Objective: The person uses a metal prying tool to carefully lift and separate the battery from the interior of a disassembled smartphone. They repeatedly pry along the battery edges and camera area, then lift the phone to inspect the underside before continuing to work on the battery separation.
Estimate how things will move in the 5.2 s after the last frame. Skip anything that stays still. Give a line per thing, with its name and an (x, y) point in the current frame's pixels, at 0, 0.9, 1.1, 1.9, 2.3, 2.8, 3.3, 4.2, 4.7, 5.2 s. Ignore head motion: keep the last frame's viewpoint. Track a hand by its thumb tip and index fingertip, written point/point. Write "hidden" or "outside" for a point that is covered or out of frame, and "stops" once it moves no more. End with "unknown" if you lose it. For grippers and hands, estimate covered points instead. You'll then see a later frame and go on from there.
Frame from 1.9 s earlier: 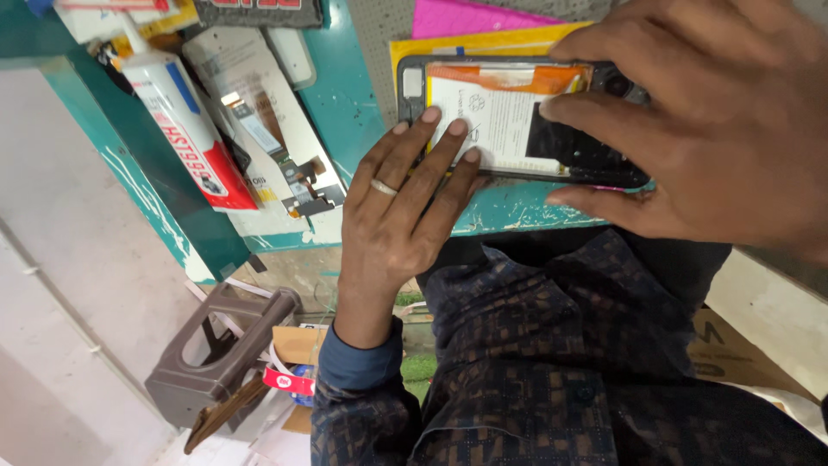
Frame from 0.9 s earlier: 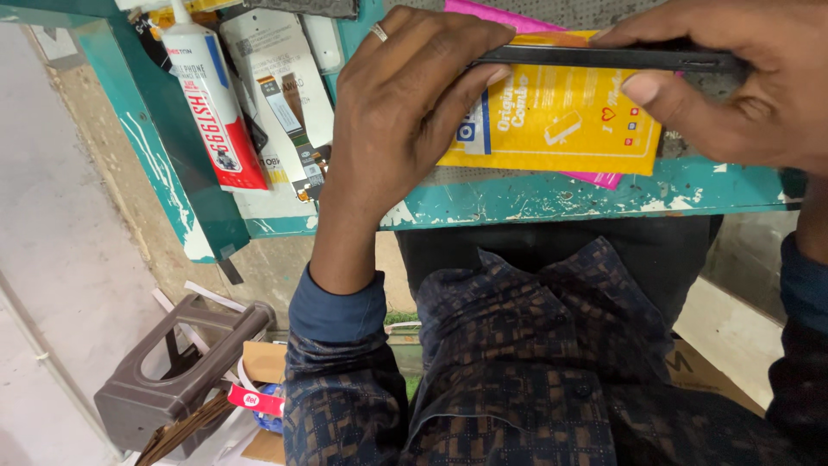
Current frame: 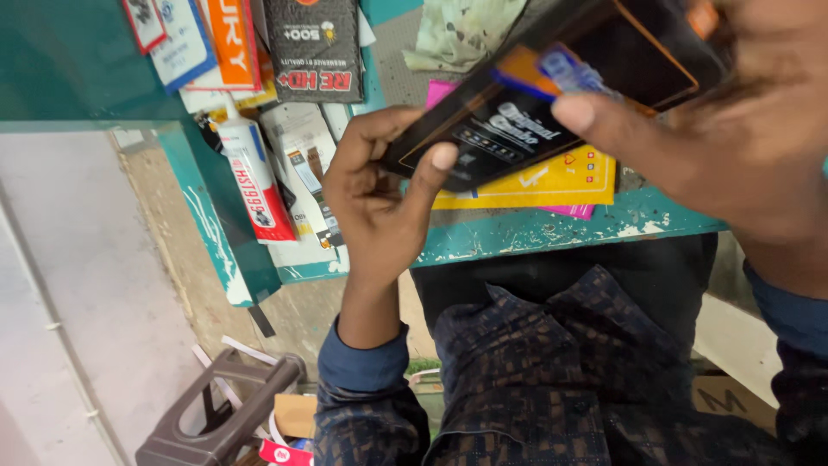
opened black smartphone: (556, 97) (501, 112) (449, 116) (404, 132) (441, 130) (495, 114) (507, 119) (574, 122) (571, 119) (581, 132)
left hand: (448, 146)/(420, 114) (464, 146)/(479, 96) (446, 169)/(478, 139) (467, 169)/(488, 192) (452, 157)/(511, 179) (481, 202)/(451, 163) (488, 210)/(456, 189) (454, 197)/(498, 139) (457, 191)/(495, 142) (476, 206)/(494, 140)
right hand: (572, 112)/(592, 53) (542, 101)/(542, 50) (503, 174)/(516, 39) (487, 175)/(468, 118) (501, 164)/(489, 105) (531, 142)/(535, 94) (569, 119)/(540, 108) (583, 119)/(610, 8) (624, 97)/(605, 27) (637, 111)/(609, 18)

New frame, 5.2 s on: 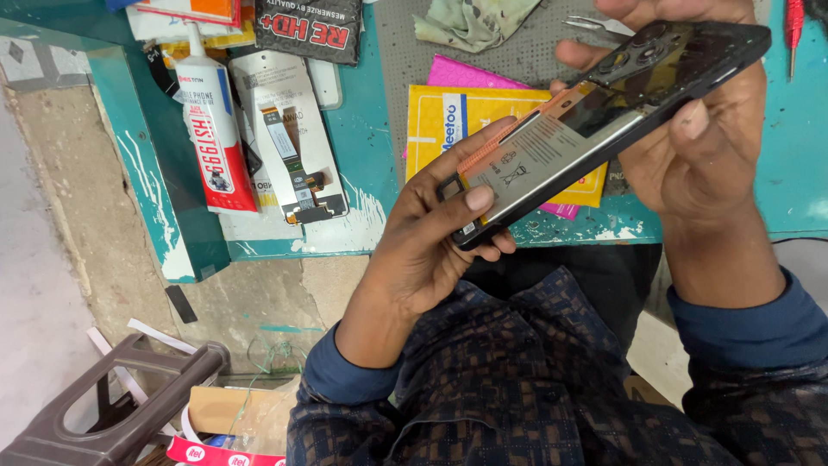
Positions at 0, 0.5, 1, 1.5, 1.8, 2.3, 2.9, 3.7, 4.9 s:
opened black smartphone: (605, 127) (532, 142) (507, 141) (499, 140) (516, 137) (510, 139) (509, 140) (493, 137) (491, 138)
yellow padded envelope: (498, 129) (498, 129) (498, 129) (488, 174) (502, 172) (507, 76) stops
pink foam pouch: (468, 74) (468, 74) (468, 74) (491, 67) hidden hidden hidden hidden hidden
metal tweezers: (600, 25) (600, 25) (600, 25) (600, 25) (600, 25) (599, 11) (592, 25) (519, 67) (492, 68)
left hand: (484, 191)/(500, 128) (454, 171)/(435, 103) (457, 182)/(391, 72) (438, 179)/(429, 65) (464, 194)/(463, 84) (553, 222)/(521, 112) (551, 228)/(520, 121) stops
right hand: (679, 109)/(660, 12) (590, 197)/(598, 85) (557, 215)/(572, 101) (524, 217)/(575, 127) (542, 210)/(595, 117) (641, 81)/(655, 42) (614, 79)/(619, 66) (556, 130)/(518, 96) (536, 124)/(505, 86)

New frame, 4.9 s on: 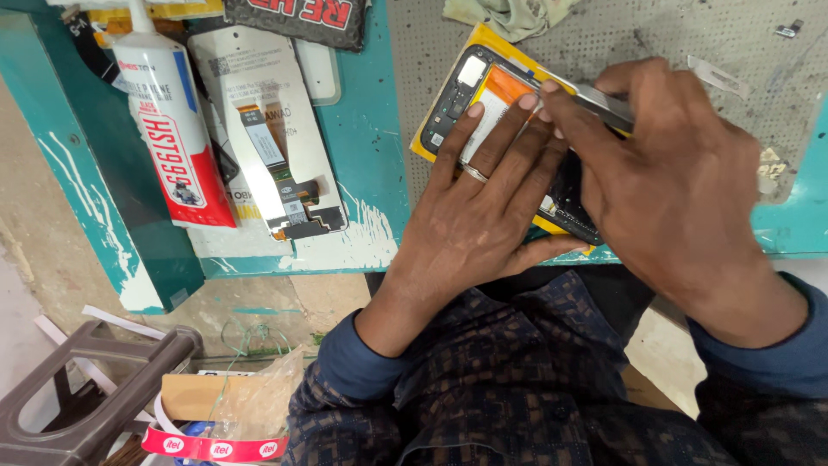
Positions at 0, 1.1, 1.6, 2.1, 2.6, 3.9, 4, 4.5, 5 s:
opened black smartphone: (520, 145) (532, 147) (529, 145) (540, 147) (536, 146) (541, 149) stops
metal tweezers: (598, 106) (603, 64) (552, 92) (681, 38) (566, 87) hidden hidden (804, 242) (804, 177)
right hand: (585, 138)/(553, 92) (561, 76)/(616, 18) (560, 82)/(566, 47) (643, 44)/(666, 44) (549, 94)/(563, 76) (732, 69)/(728, 81) (744, 94)/(741, 103) outside/(813, 131) (822, 190)/(803, 170)

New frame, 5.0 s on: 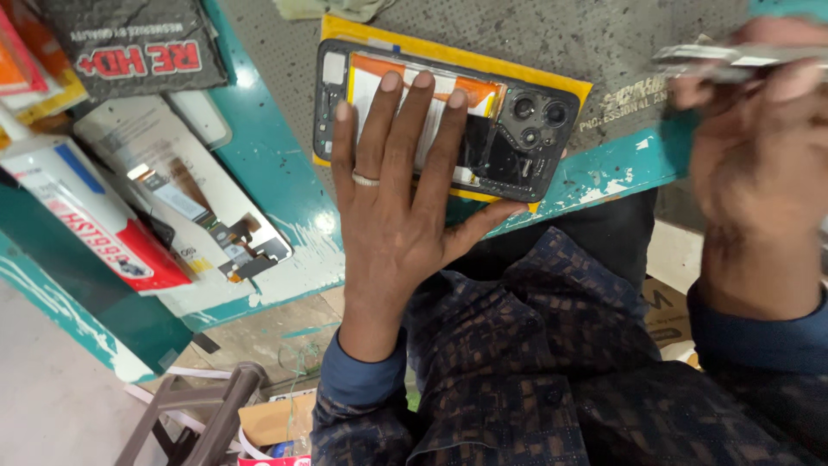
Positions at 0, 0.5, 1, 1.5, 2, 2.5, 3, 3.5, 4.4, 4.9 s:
metal tweezers: (744, 56) (721, 108) (706, 136) (665, 130) (681, 69) (679, 69) (670, 49) (628, 68) (634, 73) (637, 69)
left hand: (528, 204)/(456, 96) (548, 205)/(522, 64) (550, 204)/(519, 69) (544, 203)/(520, 65) (542, 197)/(520, 69) (542, 203)/(519, 70) (552, 205)/(538, 76) (541, 206)/(542, 91) (550, 206)/(548, 88) (550, 206)/(549, 89)
right hand: (770, 65)/(748, 46) (678, 109)/(718, 83) (649, 118)/(701, 96) (602, 110)/(614, 101) (637, 122)/(657, 89) (645, 92)/(660, 68) (728, 35)/(683, 58) (671, 45)/(627, 73) (633, 43)/(623, 81) (636, 38)/(620, 72)

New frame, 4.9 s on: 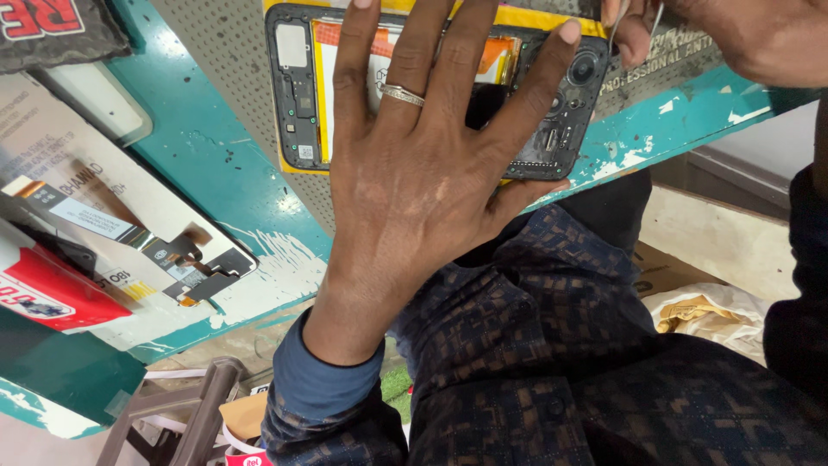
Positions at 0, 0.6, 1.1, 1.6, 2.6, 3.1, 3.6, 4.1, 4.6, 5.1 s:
metal tweezers: (637, 16) (635, 23) (635, 32) (639, 30) (652, 22) (644, 25) (638, 26) (657, 16) (642, 23) (645, 20)
right hand: outside/(616, 20) outside/(620, 34) (628, 1)/(613, 38) outside/(620, 36) outside/(633, 28) outside/(623, 31) outside/(621, 41) outside/(639, 34) outside/(621, 39) outside/(640, 16)

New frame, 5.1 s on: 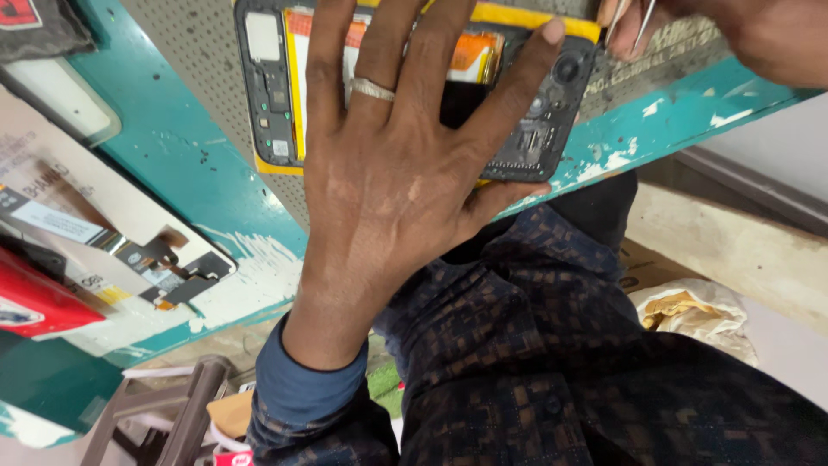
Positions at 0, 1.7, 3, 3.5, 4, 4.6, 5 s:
yellow padded envelope: (498, 14) (498, 14) (498, 14) (498, 14) (498, 14) (498, 14) (420, 4)
small scalpel blade: hidden hidden hidden hidden (596, 106) outside outside
left hand: (543, 193)/(548, 36) (539, 197)/(549, 33) (593, 90)/(570, 86) (565, 194)/(570, 176) (599, 154)/(577, 87) (615, 171)/(538, 51) (542, 164)/outside

